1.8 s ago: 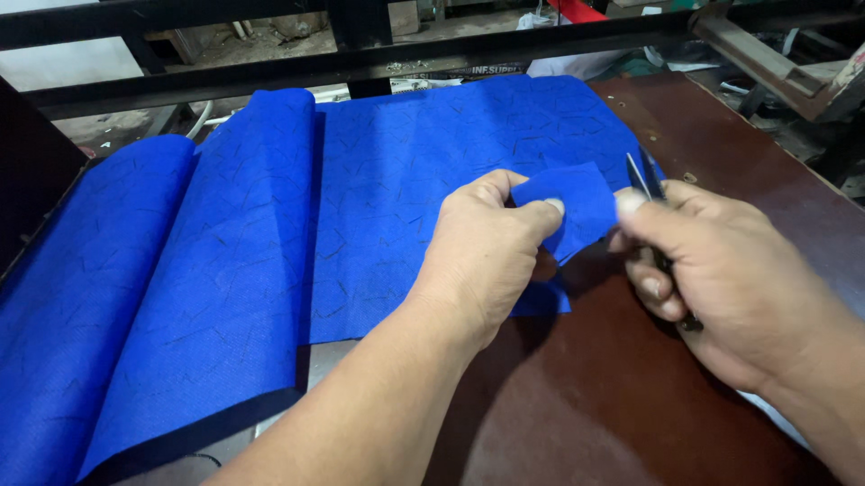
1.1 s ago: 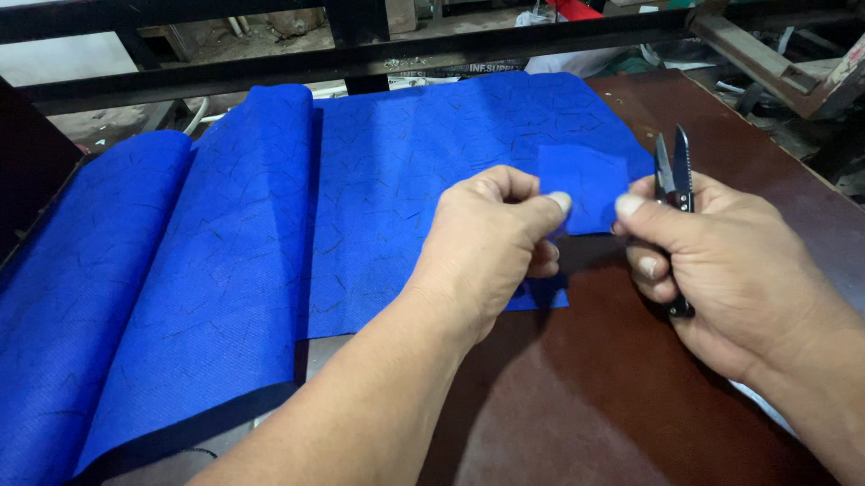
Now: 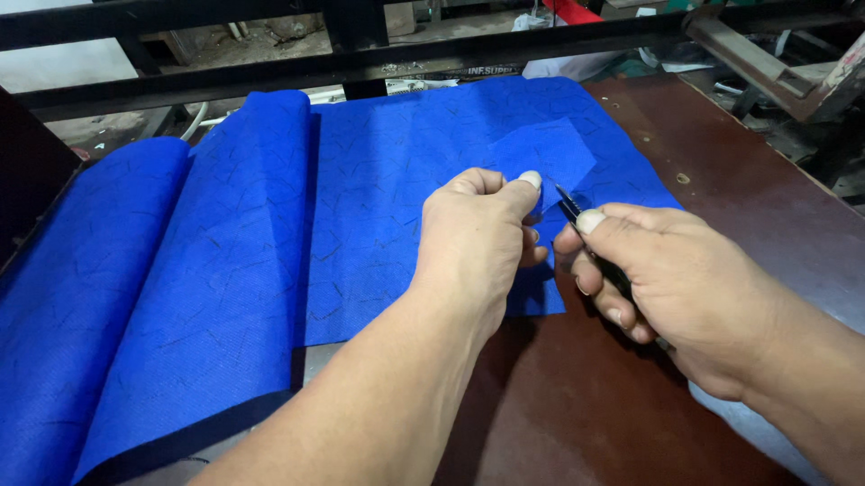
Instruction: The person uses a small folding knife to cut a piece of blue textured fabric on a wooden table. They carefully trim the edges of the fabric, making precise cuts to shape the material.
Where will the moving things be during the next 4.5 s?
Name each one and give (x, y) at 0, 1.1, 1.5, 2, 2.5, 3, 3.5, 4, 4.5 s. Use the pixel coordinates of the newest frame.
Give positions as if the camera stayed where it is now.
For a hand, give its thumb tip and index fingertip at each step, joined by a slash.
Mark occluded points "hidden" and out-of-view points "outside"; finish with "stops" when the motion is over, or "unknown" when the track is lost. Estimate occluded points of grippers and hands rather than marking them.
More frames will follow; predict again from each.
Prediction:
small blue fabric piece: (543, 162) (551, 167) (551, 166) (550, 167) (555, 171) (553, 167) (539, 169) (565, 184) (543, 185)
black thread snips: (608, 261) (610, 262) (610, 262) (609, 262) (611, 262) (611, 262) (629, 251) (631, 237) (635, 247)
left hand: (538, 174)/(516, 199) (544, 180)/(527, 200) (545, 179)/(527, 202) (545, 180)/(527, 204) (549, 184)/(531, 209) (543, 184)/(522, 210) (540, 199)/(515, 206) (560, 218)/(542, 191) (543, 182)/(522, 190)
right hand: (590, 218)/(563, 254) (593, 220)/(564, 251) (594, 220)/(564, 253) (594, 224)/(564, 253) (593, 221)/(564, 250) (596, 222)/(567, 254) (612, 191)/(579, 222) (584, 213)/(583, 230) (628, 191)/(585, 224)

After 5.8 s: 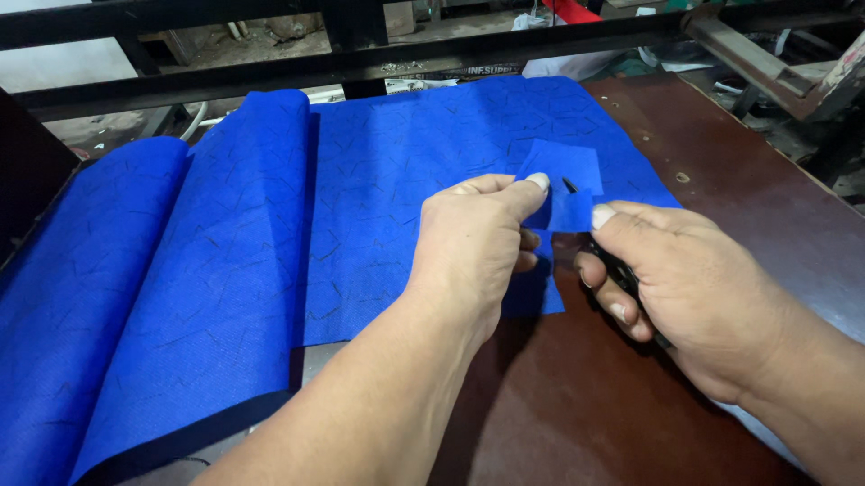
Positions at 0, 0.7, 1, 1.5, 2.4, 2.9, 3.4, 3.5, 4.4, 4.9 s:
small blue fabric piece: (560, 184) (576, 237) (569, 236) (541, 192) (542, 202) (562, 198) (568, 186) (558, 185) (535, 183) (535, 183)
black thread snips: (615, 263) (655, 238) (654, 229) (622, 249) (624, 254) (644, 237) (648, 234) (645, 236) (619, 256) (620, 254)
left hand: (545, 176)/(538, 197) (559, 215)/(567, 197) (586, 214)/(562, 215) (545, 187)/(535, 194) (546, 195)/(530, 203) (589, 214)/(565, 216) (592, 201)/(568, 211) (570, 200)/(535, 175) (546, 195)/(487, 173) (548, 195)/(488, 172)
right hand: (596, 213)/(594, 273) (603, 222)/(617, 207) (596, 222)/(613, 204) (616, 196)/(589, 232) (609, 204)/(590, 235) (580, 215)/(608, 219) (587, 223)/(604, 212) (593, 208)/(599, 221) (602, 204)/(574, 239) (603, 202)/(573, 239)

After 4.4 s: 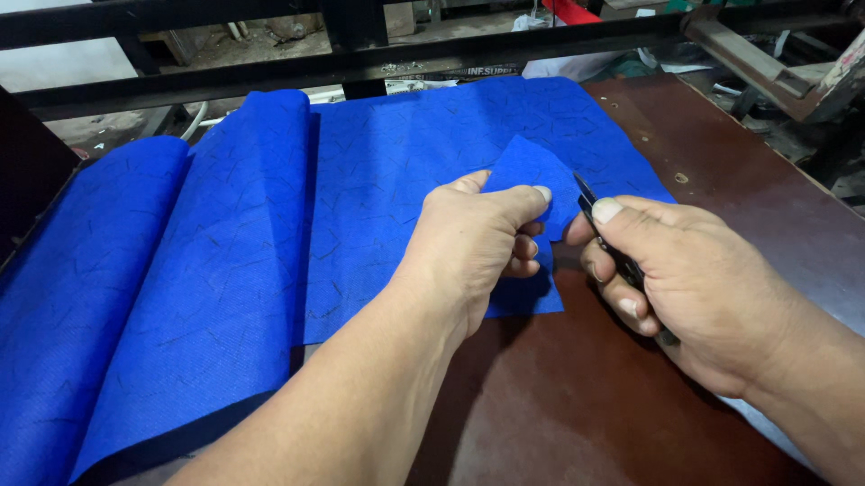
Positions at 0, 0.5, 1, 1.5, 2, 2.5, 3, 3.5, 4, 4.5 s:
small blue fabric piece: (535, 182) (535, 182) (535, 181) (534, 181) (540, 183) (537, 181) (539, 183) (544, 188) (549, 191) (555, 198)
left hand: (546, 194)/(487, 172) (548, 194)/(488, 171) (547, 195)/(490, 172) (546, 192)/(487, 172) (551, 201)/(493, 169) (549, 198)/(487, 170) (550, 200)/(491, 170) (553, 205)/(502, 169) (560, 207)/(521, 175) (572, 211)/(512, 175)
right hand: (602, 203)/(574, 238) (603, 202)/(573, 238) (602, 207)/(575, 239) (598, 206)/(574, 240) (600, 209)/(573, 244) (601, 209)/(576, 244) (602, 210)/(573, 245) (595, 209)/(594, 255) (602, 206)/(602, 259) (602, 204)/(603, 250)

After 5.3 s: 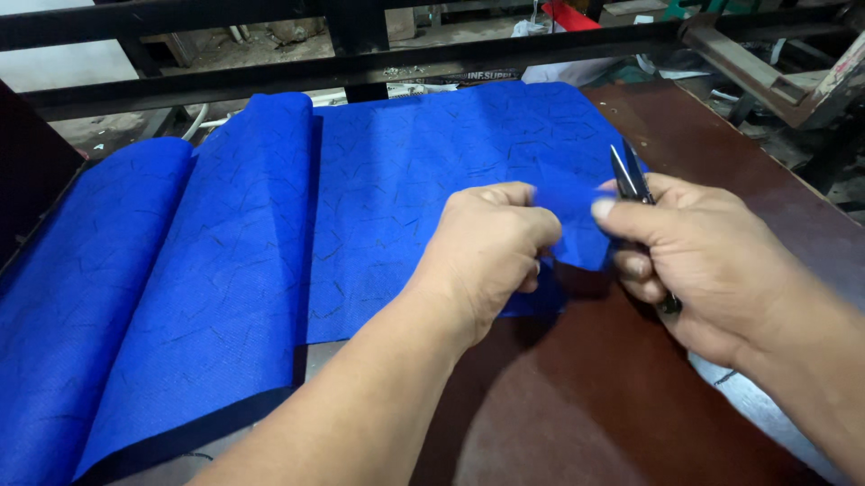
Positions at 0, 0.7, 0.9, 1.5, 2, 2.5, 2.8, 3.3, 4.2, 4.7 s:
small blue fabric piece: (573, 219) (562, 174) (548, 175) (535, 178) (538, 175) (543, 177) (543, 177) (543, 178) (545, 177) (552, 180)
black thread snips: (645, 227) (643, 213) (644, 233) (612, 275) (601, 273) stops
left hand: (544, 239)/(517, 226) (547, 189)/(528, 212) (535, 185)/(511, 207) (520, 188)/(512, 188) (525, 189)/(509, 198) (529, 191)/(518, 201) (528, 190)/(518, 200) (528, 192)/(516, 200) (527, 190)/(516, 200) (538, 191)/(519, 210)
right hand: (594, 207)/(609, 202) (587, 208)/(609, 189) (645, 159)/(602, 197) (589, 220)/(554, 262) (578, 217)/(574, 285) (576, 220)/(578, 279) (579, 219)/(582, 282) (576, 223)/(577, 275) (575, 226)/(569, 266) (578, 223)/(563, 261)

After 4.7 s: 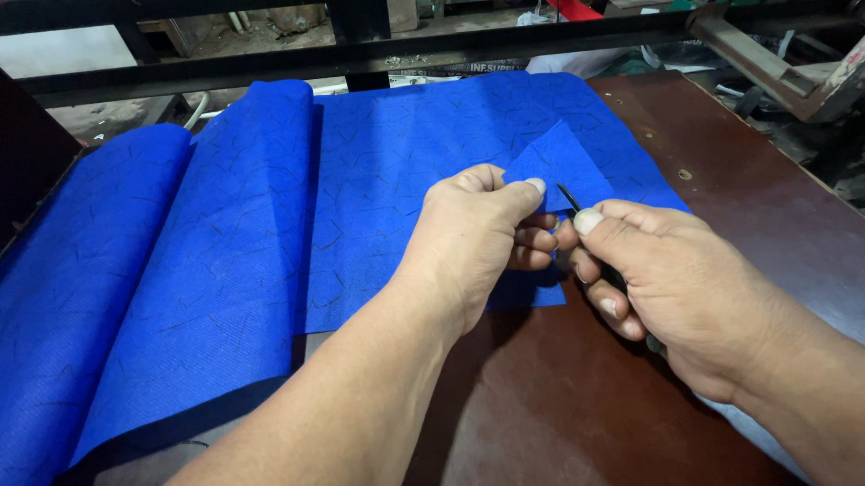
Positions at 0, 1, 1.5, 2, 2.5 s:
small blue fabric piece: (557, 170) (561, 168) (557, 170) (563, 176) (587, 180)
black thread snips: (607, 266) (607, 264) (606, 267) (653, 228) (636, 230)
left hand: (542, 182)/(522, 201) (538, 184)/(527, 204) (536, 182)/(518, 202) (546, 203)/(515, 206) (553, 184)/(540, 203)
right hand: (582, 214)/(566, 252) (589, 211)/(560, 245) (585, 217)/(559, 249) (611, 183)/(609, 199) (571, 220)/(580, 204)

